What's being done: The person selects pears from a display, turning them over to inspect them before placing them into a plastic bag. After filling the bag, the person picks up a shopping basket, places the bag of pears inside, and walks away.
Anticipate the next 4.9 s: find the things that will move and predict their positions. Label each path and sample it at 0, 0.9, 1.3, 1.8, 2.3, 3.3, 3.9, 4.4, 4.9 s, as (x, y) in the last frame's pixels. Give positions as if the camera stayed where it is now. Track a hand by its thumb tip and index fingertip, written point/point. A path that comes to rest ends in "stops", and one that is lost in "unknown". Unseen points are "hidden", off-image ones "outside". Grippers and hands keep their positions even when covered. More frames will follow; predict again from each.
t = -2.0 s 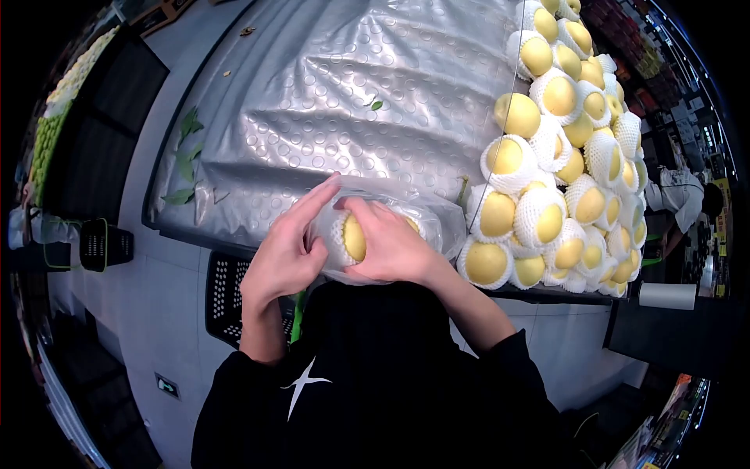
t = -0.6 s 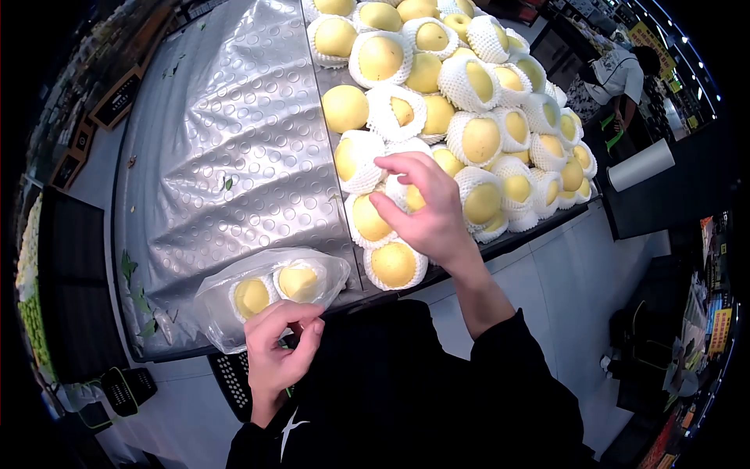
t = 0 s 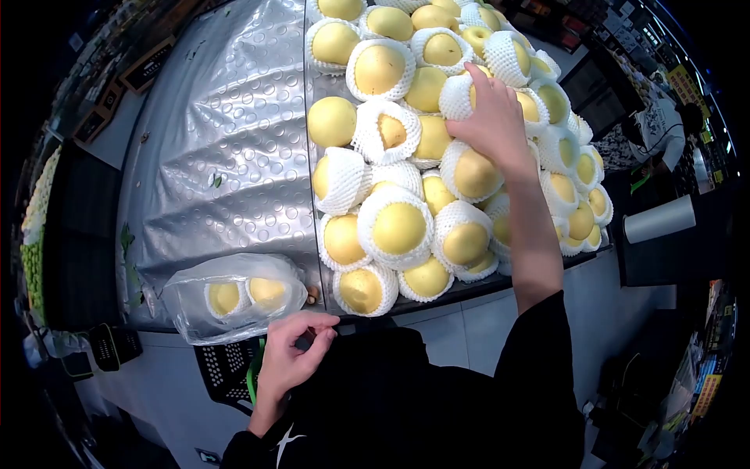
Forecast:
clear plastic bag: (234, 297) (234, 297) (234, 297) (234, 297) (234, 297) (234, 297) (234, 297) (234, 297) (211, 292)
yellow pear in foam net: (465, 97) (268, 358) (271, 381) (256, 383) (280, 376) (317, 353) (335, 353) (325, 350) (224, 323)
left hand: (329, 331)/(333, 320) (234, 375)/(265, 348) (242, 395)/(244, 377) (233, 404)/(235, 356) (248, 393)/(268, 354) (302, 376)/(296, 324) (344, 377)/(306, 333) (271, 394)/(256, 360) (173, 312)/(177, 278)
right hand: (458, 121)/(471, 66) (274, 410)/(283, 329) (272, 411)/(273, 357) (271, 398)/(264, 361) (311, 403)/(270, 383) (343, 366)/(334, 339) (358, 384)/(345, 330) (335, 392)/(306, 319) (220, 366)/(199, 289)

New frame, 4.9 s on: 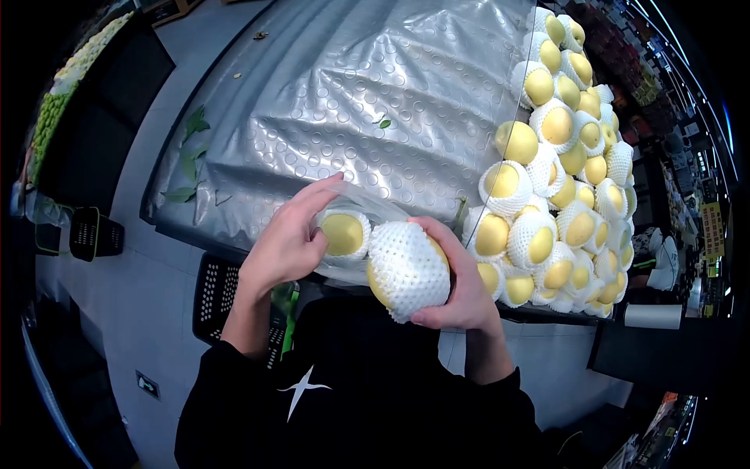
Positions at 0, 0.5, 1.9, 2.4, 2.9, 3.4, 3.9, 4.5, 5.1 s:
clear plastic bag: (357, 229) (384, 214) (389, 224) (373, 220) stops
yellow pear in foam net: (408, 270) (379, 213) (376, 197) stops
yellow pear in foam net: (533, 240) (533, 240) (533, 240) (531, 238) (519, 289) (525, 296) (523, 291) (519, 282) (530, 284)
left hand: (318, 234)/(346, 197) (323, 230)/(363, 162) (399, 264)/(418, 239) (502, 325)/(516, 323) (531, 298)/(527, 249) (528, 283)/(525, 261) (538, 299)/(534, 261) (540, 272)/(519, 250) (529, 281)/(524, 256)
right hand: (413, 316)/(412, 224) (361, 244)/(378, 170) (493, 265)/(512, 250) (520, 257)/(562, 222) (568, 287)/(531, 260) (554, 311)/(538, 276) (550, 305)/(545, 270) (532, 309)/(563, 279) (559, 299)/(541, 278)

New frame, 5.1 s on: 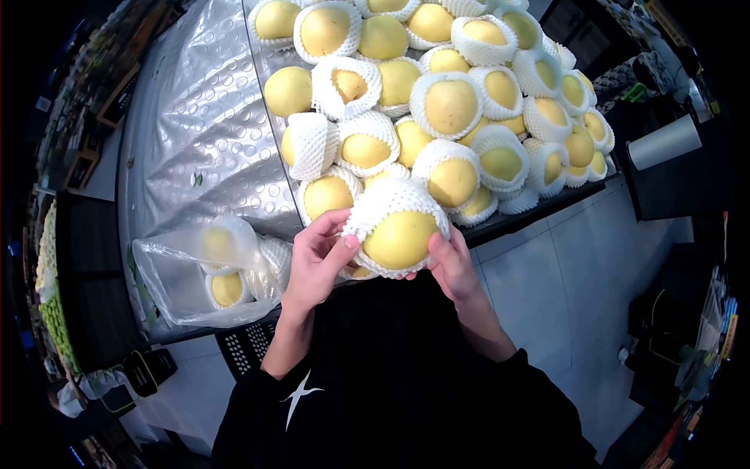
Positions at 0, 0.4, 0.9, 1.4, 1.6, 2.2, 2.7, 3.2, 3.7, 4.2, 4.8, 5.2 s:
yellow pear in foam net: (397, 229) (371, 237) (375, 236) (372, 237) (378, 240) (230, 302) (203, 304) (222, 304) (233, 305) stops
left hand: (356, 241)/(354, 207) (363, 257)/(357, 205) (369, 259)/(357, 204) (386, 273)/(334, 210) (388, 281)/(354, 229) (182, 311)/(167, 297) (174, 345)/(147, 299) (151, 324)/(127, 285) (167, 338)/(134, 302) (194, 384)/(184, 363) (334, 338)/(347, 324) (371, 293)/(383, 276)
right hand: (427, 235)/(404, 213) (409, 245)/(395, 217) (414, 235)/(396, 214) (428, 262)/(429, 188) (368, 318)/(418, 191) (233, 336)/(216, 253) (209, 325)/(185, 274) (229, 327)/(211, 287) (243, 327)/(206, 285) (241, 324)/(207, 293) (402, 193)/(414, 161) (435, 154)/(470, 96)

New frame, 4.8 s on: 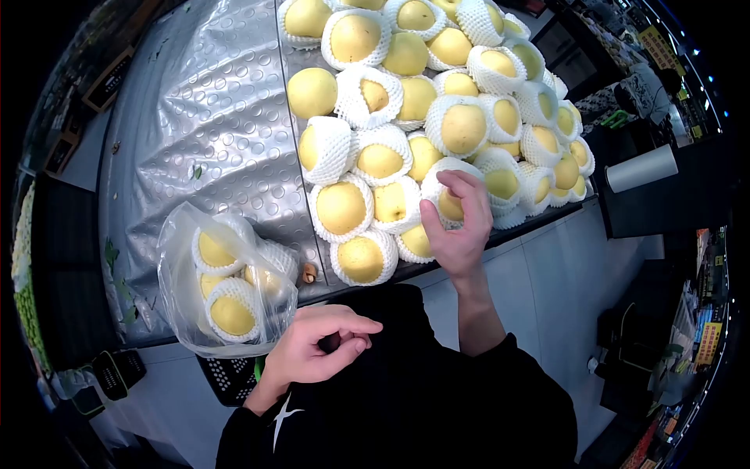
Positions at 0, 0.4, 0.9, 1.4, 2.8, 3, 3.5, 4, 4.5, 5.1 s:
yellow pear in foam net: (480, 20) (480, 20) (480, 20) (476, 14) (392, 257) (383, 254) (384, 249) (392, 255) (399, 247) (388, 253)
left hand: (361, 341)/(377, 327) (390, 298)/(402, 282) (371, 283)/(380, 270) (372, 286)/(379, 272) (382, 265)/(363, 218) (359, 258)/(365, 226) (363, 253)/(363, 221) (347, 248)/(365, 230) (371, 247)/(371, 227) (376, 259)/(375, 232)
right hand: (424, 205)/(442, 177) (451, 172)/(489, 123) (459, 139)/(488, 94) (461, 28)/(490, 4) (411, 271)/(398, 221) (416, 264)/(402, 221) (417, 260)/(405, 216) (402, 286)/(409, 219) (426, 266)/(411, 221) (423, 264)/(404, 231)

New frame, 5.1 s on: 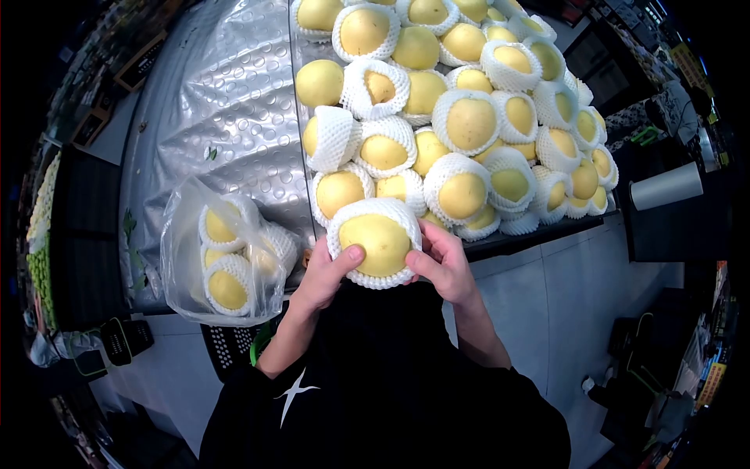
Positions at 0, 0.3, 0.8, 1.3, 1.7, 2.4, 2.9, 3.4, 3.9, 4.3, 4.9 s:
clear plastic bag: (227, 253) (227, 253) (227, 253) (232, 245) (247, 243) (236, 243) (258, 242) (244, 236) (257, 241) (234, 239) (233, 250)
yellow pear in foam net: (374, 243) (363, 240) (269, 256) (212, 271) (185, 272) (187, 266) (174, 258) (174, 258) (174, 258) hidden hidden
left hand: (359, 246)/(368, 221) (364, 273)/(344, 210) (312, 295)/(238, 238) (181, 295)/(139, 277) (165, 274)/(167, 271) (148, 271)/(151, 271) (142, 276)/(144, 279) (151, 311)/(132, 264) (189, 273)/(185, 269) (198, 291)/(195, 280) (235, 345)/(229, 340)
right hand: (408, 257)/(395, 222) (402, 244)/(400, 203) (290, 304)/(323, 190) (229, 287)/(239, 214) (192, 287)/(199, 226) (194, 290)/(207, 248) (246, 258)/(257, 213) (258, 208)/(251, 204) (279, 219)/(265, 180) (227, 306)/(196, 227) (198, 281)/(186, 270)

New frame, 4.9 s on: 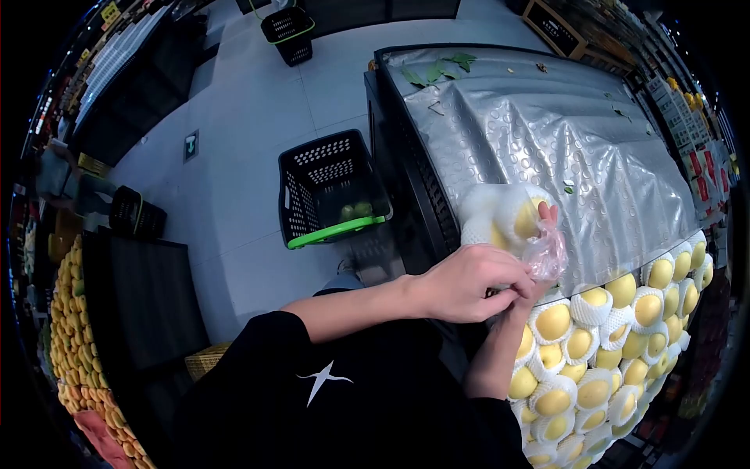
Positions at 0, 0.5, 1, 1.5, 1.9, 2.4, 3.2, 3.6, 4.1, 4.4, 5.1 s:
clear plastic bag: (506, 225) (440, 193) (300, 142) (214, 119) (235, 100) (283, 147) (314, 156) (308, 149) (310, 131) stops
black shopping basket with green handle: (333, 188) (333, 188) (333, 188) (333, 188) (333, 188) (333, 188) (333, 188) (333, 188) (333, 188) (333, 188) (309, 135)
left hand: (507, 293)/(521, 294) (307, 228)/(316, 226) (285, 156)/(313, 174) (254, 145)/(277, 143) (278, 209)/(288, 216) (297, 222)/(295, 219) (294, 225)/(296, 220) (294, 222)/(297, 218) (287, 210)/(291, 205) (273, 187)/(278, 190) (276, 141)/(274, 152)
right hand: (540, 237)/(540, 215) (555, 203)/(554, 194) (312, 59)/(338, 70) (273, 89)/(279, 96) (299, 152)/(299, 155) (331, 181)/(332, 182) (351, 183)/(353, 185) (351, 186)/(353, 185) (345, 186)/(349, 177) (321, 181)/(322, 183) (295, 139)/(304, 146)

